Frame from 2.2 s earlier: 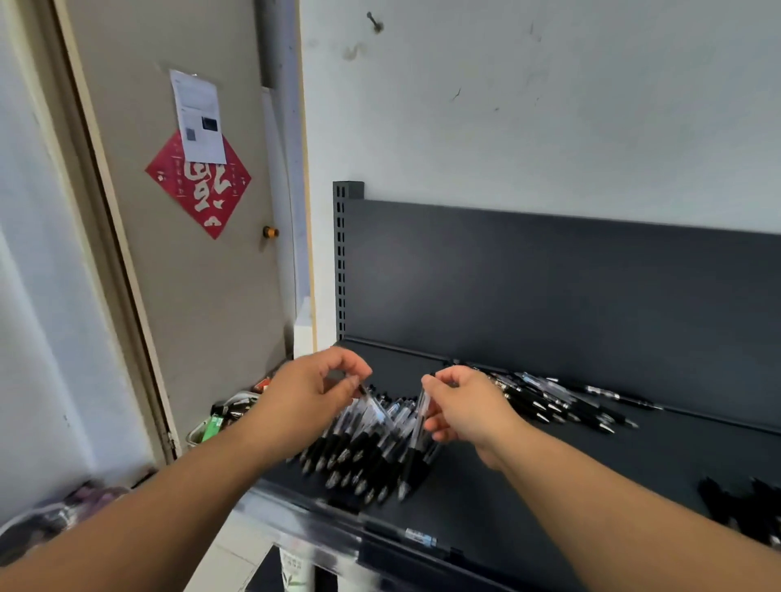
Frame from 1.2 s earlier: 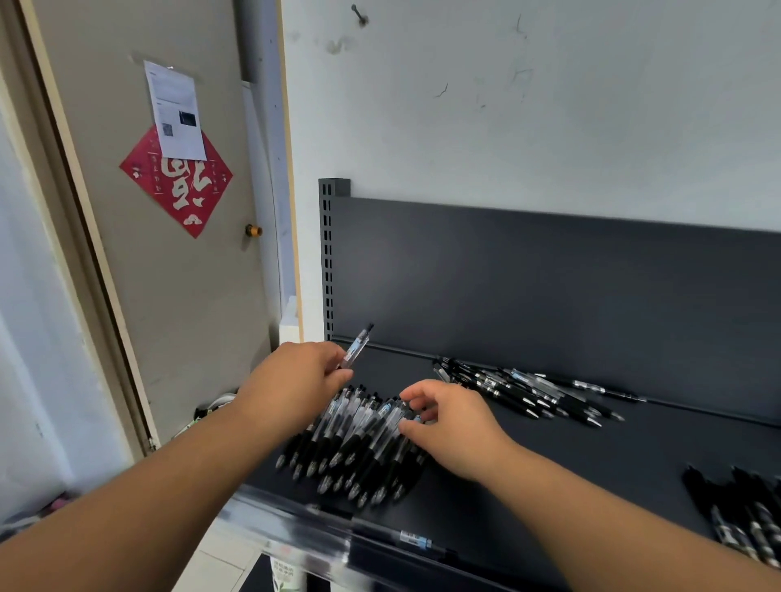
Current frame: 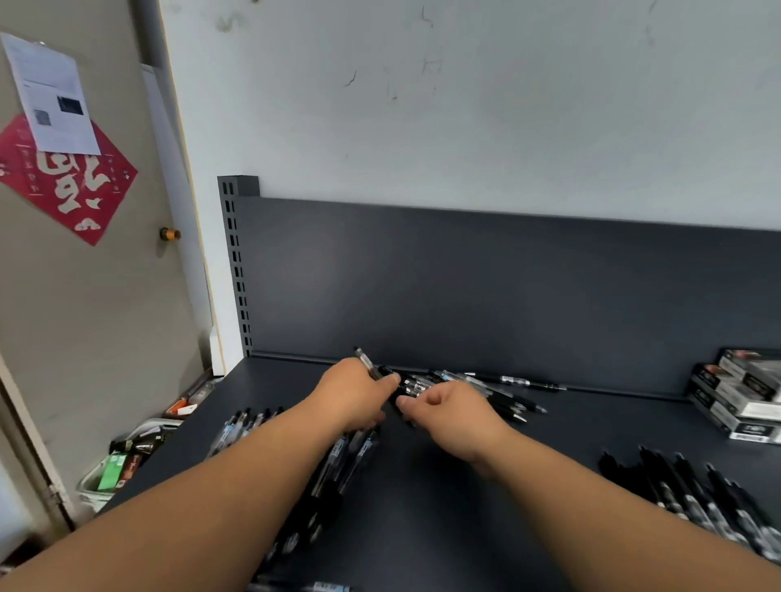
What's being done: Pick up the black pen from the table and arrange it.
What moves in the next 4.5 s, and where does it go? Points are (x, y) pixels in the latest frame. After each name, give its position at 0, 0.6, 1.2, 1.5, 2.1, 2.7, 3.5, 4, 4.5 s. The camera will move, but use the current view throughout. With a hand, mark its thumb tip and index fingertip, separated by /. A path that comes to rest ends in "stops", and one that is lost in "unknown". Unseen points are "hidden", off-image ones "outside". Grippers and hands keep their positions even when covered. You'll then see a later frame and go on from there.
clear pen with black grip: (373, 372) (415, 373) (431, 377) (453, 372) (405, 342) (268, 398) hidden hidden hidden
clear pens with black grips: hidden (474, 385) (487, 377) (498, 362) (447, 363) (325, 474) hidden hidden hidden
clear pen with black grip: hidden hidden hidden hidden hidden hidden hidden (393, 497) (350, 502)
left hand: (396, 376)/(385, 399) (430, 381)/(406, 357) (447, 385)/(427, 363) (468, 380)/(464, 375) (423, 355)/(429, 362) (274, 411)/(261, 417) (322, 416)/(320, 393) (421, 429)/(414, 407) (376, 445)/(387, 439)
right hand: (396, 398)/(411, 424) (487, 389)/(490, 391) (493, 381)/(495, 391) (498, 373)/(497, 388) (439, 377)/(438, 405) (289, 507)/(328, 430) (340, 451)/(361, 414) (439, 411)/(436, 385) (435, 411)/(437, 390)

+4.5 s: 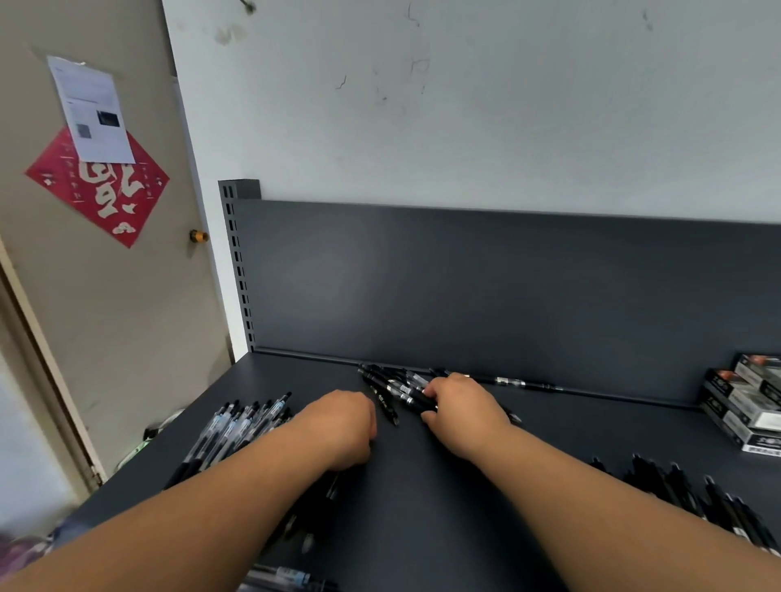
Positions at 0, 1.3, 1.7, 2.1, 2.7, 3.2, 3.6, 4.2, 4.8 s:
pair of black pens: hidden (360, 361) (322, 358) (324, 361) (567, 448) (596, 534) (593, 546) hidden hidden
black pen: hidden hidden hidden (369, 369) (683, 451) hidden hidden hidden hidden
left hand: (358, 441)/(371, 435) (366, 354)/(364, 365) (329, 344)/(334, 353) (332, 348)/(340, 355) (579, 437)/(584, 450) (615, 532)/(568, 491) (586, 504)/(546, 456) (434, 422)/(420, 392) (384, 384)/(379, 363)
right hand: (422, 410)/(426, 389) (382, 378)/(382, 385) (355, 381)/(368, 396) (372, 383)/(377, 393) (686, 384)/(693, 411) (620, 490)/(624, 422) (590, 487)/(583, 437) (467, 435)/(469, 400) (437, 390)/(437, 395)

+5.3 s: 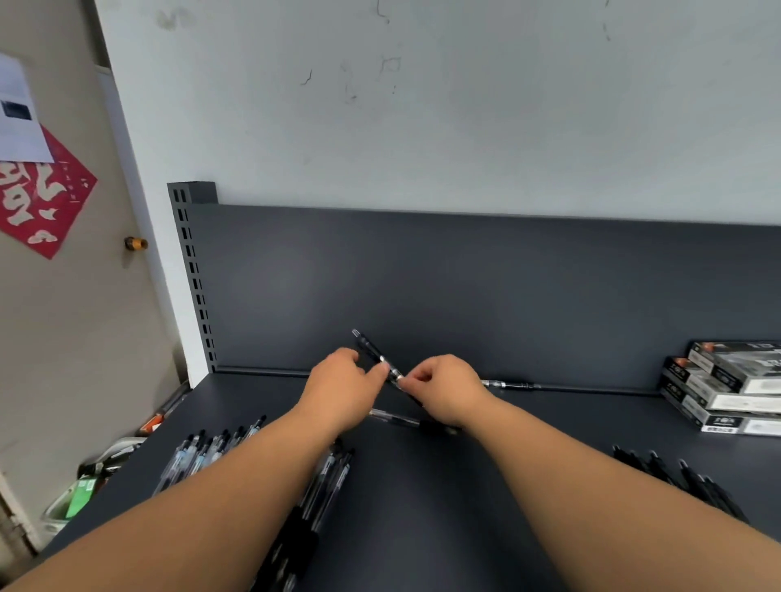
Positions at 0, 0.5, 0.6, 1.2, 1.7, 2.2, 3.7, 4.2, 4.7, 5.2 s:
pair of black pens: (390, 371) (390, 384) (392, 388) (470, 403) (601, 492) (558, 438) (602, 546) hidden hidden hidden
black pen: (495, 385) (495, 385) (495, 385) (495, 385) (495, 385) (520, 386) (624, 525) hidden hidden hidden
clear pen with black grip: hidden hidden hidden hidden (465, 400) (465, 400) (465, 400) (465, 400) (460, 397) (465, 421)
left hand: (385, 362)/(362, 360) (385, 359)/(392, 365) (387, 363)/(393, 367) (467, 375)/(468, 377) (606, 452)/(594, 461) (559, 404)/(552, 409) (609, 515)/(581, 492) (488, 465)/(465, 425) (403, 427)/(442, 395) (430, 439)/(434, 423)
right hand: (398, 379)/(411, 398) (449, 405)/(458, 402) (451, 403)/(464, 401) (481, 419)/(462, 397) (636, 420)/(618, 407) (535, 396)/(520, 371) (608, 482)/(591, 452) (540, 460)/(528, 421) (472, 417)/(470, 391) (491, 439)/(484, 438)

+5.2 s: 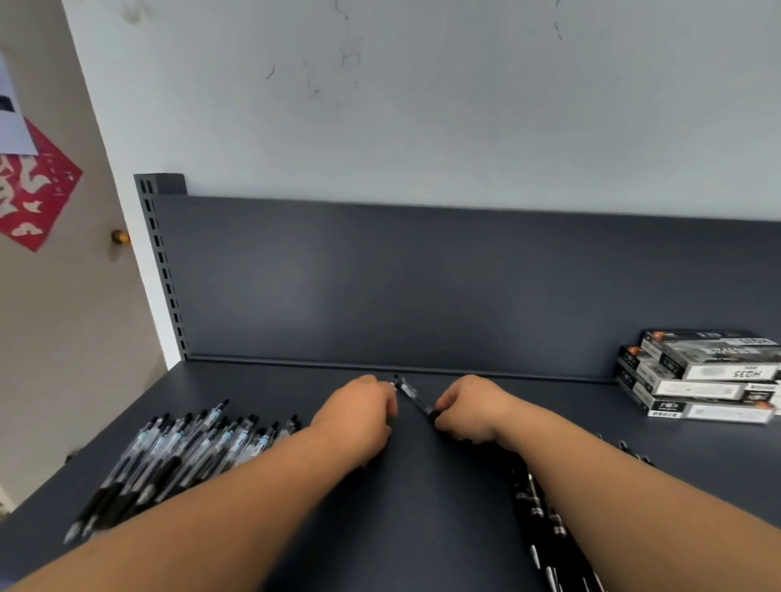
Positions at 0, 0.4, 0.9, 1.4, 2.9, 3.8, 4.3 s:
pile of clear pens: (177, 464) (177, 464) (177, 464) (177, 464) (240, 454) (239, 455) (207, 460)
pair of clear pens with black grips: (381, 409) (379, 433) (265, 441) (94, 443) hidden hidden hidden
clear pen with black grip: (422, 405) (426, 425) (336, 455) (212, 469) hidden hidden hidden
left hand: (385, 422)/(391, 408) (378, 443)/(368, 431) (276, 452)/(268, 442) (89, 468)/(94, 463) (141, 550)/(196, 428) (158, 520)/(172, 421) (310, 515)/(308, 425)
right hand: (443, 422)/(439, 421) (438, 452)/(432, 446) (333, 501)/(330, 475) (188, 515)/(213, 480) (156, 535)/(196, 462) (146, 535)/(204, 462) (343, 500)/(384, 438)

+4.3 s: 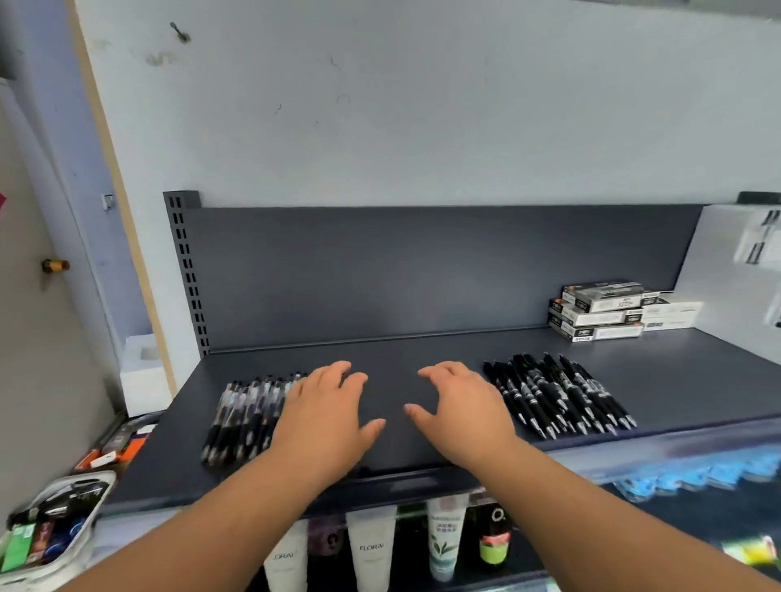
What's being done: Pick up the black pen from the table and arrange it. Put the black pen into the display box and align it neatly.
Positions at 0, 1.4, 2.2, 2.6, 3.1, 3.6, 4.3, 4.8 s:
bunch of black pens: hidden (524, 388) (531, 368) (528, 354) (527, 354) (574, 332) outside outside
black pen: hidden hidden hidden hidden hidden (605, 349) outside outside
left hand: (388, 407)/(368, 359) (529, 392)/(519, 399) (528, 359)/(533, 365) (539, 345)/(538, 348) (537, 345)/(535, 348) (590, 327)/(586, 333) outside outside
right hand: (404, 399)/(418, 362) (559, 387)/(552, 377) (553, 366)/(560, 383) (564, 350)/(575, 362) (538, 374)/(576, 384) (607, 339)/(606, 339) outside outside

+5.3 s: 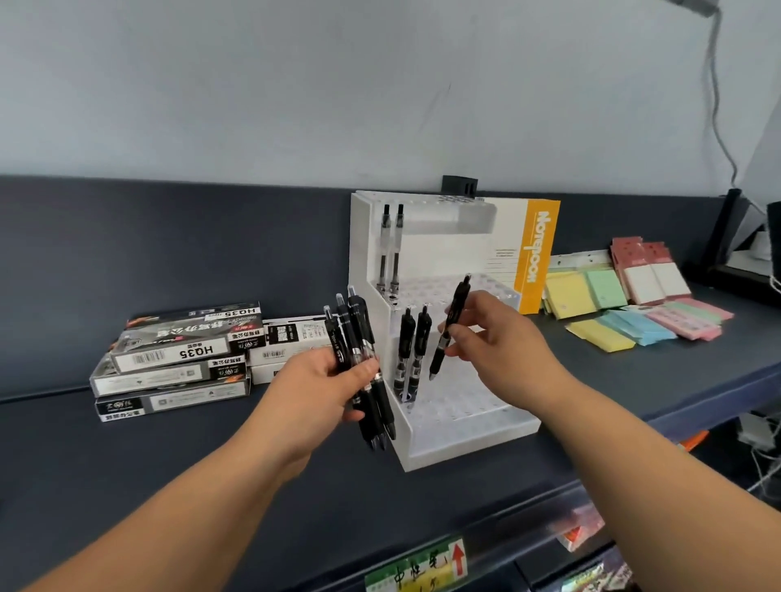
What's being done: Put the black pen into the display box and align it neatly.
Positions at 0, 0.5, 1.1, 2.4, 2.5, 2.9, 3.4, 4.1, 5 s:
bunch of black pens: (360, 369) (364, 370) (370, 364) (405, 348) (406, 347) (411, 343) (415, 341) (399, 349) hidden
black pen: (449, 327) (433, 351) (434, 354) (447, 352) (447, 352) (447, 352) hidden hidden hidden
black pen: hidden hidden hidden (458, 337) (451, 349) (454, 350) (465, 356) (465, 356) hidden
black pen: hidden hidden hidden hidden hidden hidden (460, 333) (439, 360) hidden
left hand: (373, 360)/(380, 362) (375, 359)/(382, 359) (380, 352)/(385, 353) (419, 337)/(424, 326) (418, 335)/(424, 322) (425, 332)/(431, 318) (435, 326)/(440, 312) (404, 332)/(412, 329) (416, 370)/(416, 360)
right hand: (450, 323)/(444, 314) (427, 348)/(433, 339) (431, 304)/(430, 311) (447, 306)/(447, 289) (441, 322)/(440, 302) (446, 332)/(454, 307) (460, 283)/(453, 274) (424, 339)/(438, 339) (424, 336)/(429, 331)

